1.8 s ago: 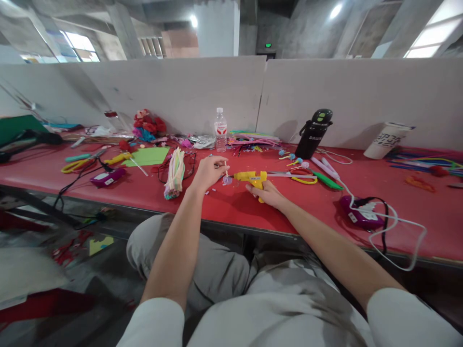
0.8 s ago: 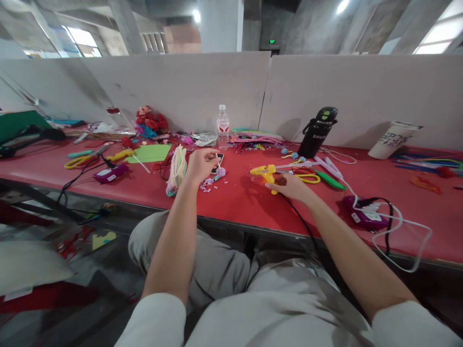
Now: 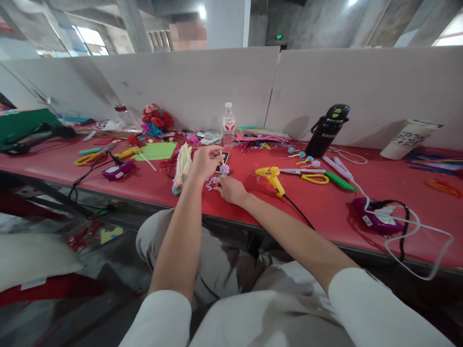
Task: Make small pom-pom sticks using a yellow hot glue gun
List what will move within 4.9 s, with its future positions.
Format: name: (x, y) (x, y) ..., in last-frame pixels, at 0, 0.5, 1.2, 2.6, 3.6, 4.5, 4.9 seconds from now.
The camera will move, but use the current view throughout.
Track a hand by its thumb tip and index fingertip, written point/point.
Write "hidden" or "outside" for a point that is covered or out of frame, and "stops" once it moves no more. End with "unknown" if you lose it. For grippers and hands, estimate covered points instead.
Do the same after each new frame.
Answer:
lilac pom-pom stick: (224, 168) (231, 181) (236, 184) (239, 186) (238, 182) (236, 180) (238, 174)
left hand: (225, 156)/(226, 150) (235, 170)/(237, 164) (242, 172)/(244, 168) (246, 175)/(243, 171) (243, 171)/(241, 169) (244, 167)/(239, 166) (241, 162)/(236, 161)
right hand: (215, 188)/(217, 190) (239, 177)/(243, 183) (243, 173)/(245, 178) (246, 173)/(245, 173) (247, 175)/(248, 177) (245, 181)/(239, 182) (249, 174)/(247, 176)

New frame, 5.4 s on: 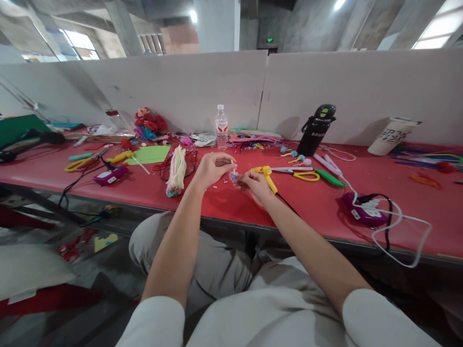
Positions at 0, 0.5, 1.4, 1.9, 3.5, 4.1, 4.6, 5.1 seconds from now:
lilac pom-pom stick: (234, 175) (235, 176) (233, 176) (235, 177) (225, 154) (237, 163) (240, 165) (227, 167)
left hand: (238, 167)/(235, 164) (240, 168)/(237, 165) (237, 165)/(236, 163) (240, 169)/(240, 165) (220, 153)/(218, 152) (228, 156)/(221, 160) (233, 156)/(226, 155) (227, 155)/(222, 154)
right hand: (238, 175)/(246, 180) (239, 178)/(243, 179) (239, 178)/(238, 175) (237, 178)/(238, 175) (239, 178)/(240, 184) (242, 171)/(243, 162) (244, 169)/(243, 167) (237, 186)/(249, 200)

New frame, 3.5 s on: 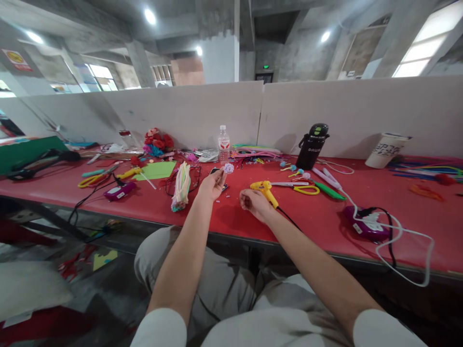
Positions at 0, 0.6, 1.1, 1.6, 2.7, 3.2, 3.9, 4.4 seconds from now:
yellow hot glue gun: (265, 190) (265, 190) (265, 190) (265, 190) (258, 187) (258, 188) (258, 188) (273, 184)
lilac pom-pom stick: (228, 170) (239, 179) (242, 180) (231, 183) (233, 189) (233, 189) (232, 187) (229, 183)
left hand: (224, 170)/(221, 168) (231, 173)/(224, 175) (235, 172)/(229, 171) (230, 171)/(226, 170) (233, 179)/(231, 174) (233, 178)/(231, 174) (232, 177)/(230, 173) (227, 171)/(224, 167)
right hand: (242, 192)/(242, 198) (244, 186)/(245, 178) (246, 184)/(245, 182) (240, 201)/(252, 215) (255, 197)/(257, 201) (254, 197)/(260, 203) (254, 199)/(260, 204) (267, 192)/(274, 191)

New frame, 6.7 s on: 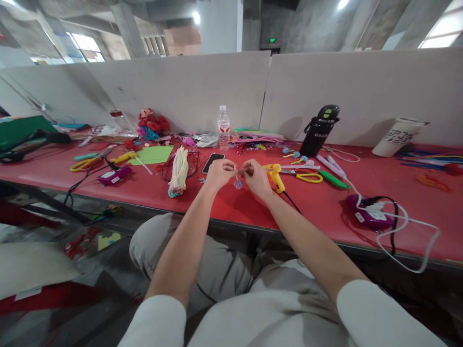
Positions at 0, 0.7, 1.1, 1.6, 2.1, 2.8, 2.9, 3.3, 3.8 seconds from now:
lilac pom-pom stick: (238, 182) (236, 181) (236, 179) (232, 177) (231, 178) (233, 172) stops
left hand: (237, 172)/(237, 169) (237, 170)/(236, 168) (237, 169)/(234, 167) (233, 166)/(229, 165) (232, 167)/(228, 165) (232, 159)/(227, 160) (233, 159)/(228, 159) stops
right hand: (240, 171)/(244, 169) (239, 171)/(240, 173) (242, 171)/(242, 173) (241, 177)/(239, 178) (240, 179)/(238, 180) (242, 170)/(245, 173) stops

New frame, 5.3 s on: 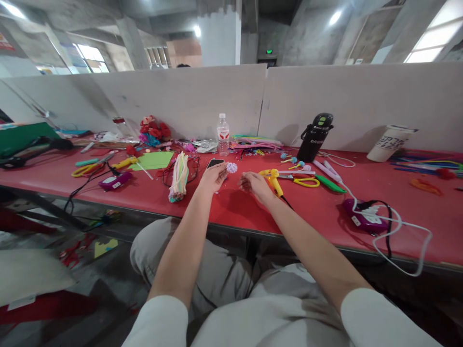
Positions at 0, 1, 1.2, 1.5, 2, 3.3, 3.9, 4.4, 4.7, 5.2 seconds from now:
yellow hot glue gun: (272, 177) (271, 178) (268, 176) (258, 179) (256, 181) (257, 181) (258, 181) (271, 177) stops
lilac pom-pom stick: (231, 168) (230, 178) (230, 179) (229, 180) (231, 180) (232, 178) (231, 177) (222, 171) stops
left hand: (229, 164)/(227, 164) (232, 164)/(229, 160) (231, 166)/(228, 161) (230, 168)/(228, 163) (231, 168)/(228, 163) (230, 166)/(228, 162) (229, 165)/(226, 162) (218, 157)/(214, 153) (219, 158)/(215, 154) (216, 156)/(213, 151)
right hand: (241, 173)/(242, 179) (272, 185)/(285, 187) (263, 184)/(270, 184) (252, 185)/(254, 190) (250, 187)/(255, 195) (250, 188)/(251, 191) (250, 188)/(249, 190) (264, 186)/(273, 185) (274, 190)/(286, 193) (206, 194)/(207, 195)

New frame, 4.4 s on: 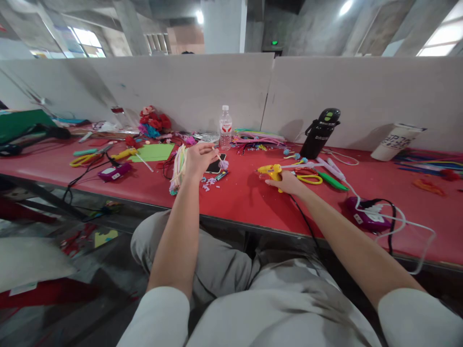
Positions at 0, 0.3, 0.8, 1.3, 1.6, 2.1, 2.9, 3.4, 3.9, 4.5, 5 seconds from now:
lilac pom-pom stick: (224, 164) (223, 164) (221, 162) (220, 162) (220, 161) (221, 163) (241, 182) (244, 184) (243, 183) (240, 178) (240, 178)
left hand: (220, 150)/(216, 145) (221, 151)/(217, 147) (218, 148)/(215, 144) (217, 148)/(213, 144) (216, 148)/(211, 144) (218, 150)/(214, 146) (247, 170)/(245, 166) (249, 171)/(246, 169) (247, 170)/(243, 166) (241, 164)/(235, 163) (239, 164)/(235, 163)
right hand: (265, 181)/(275, 180) (276, 185)/(288, 189) (206, 187)/(208, 188) (209, 182)/(210, 184) (214, 187)/(211, 186) (229, 184)/(234, 187) (248, 165)/(247, 171) (247, 167)/(249, 173) (247, 166)/(250, 173) (244, 172)/(245, 176) (243, 173)/(245, 176)

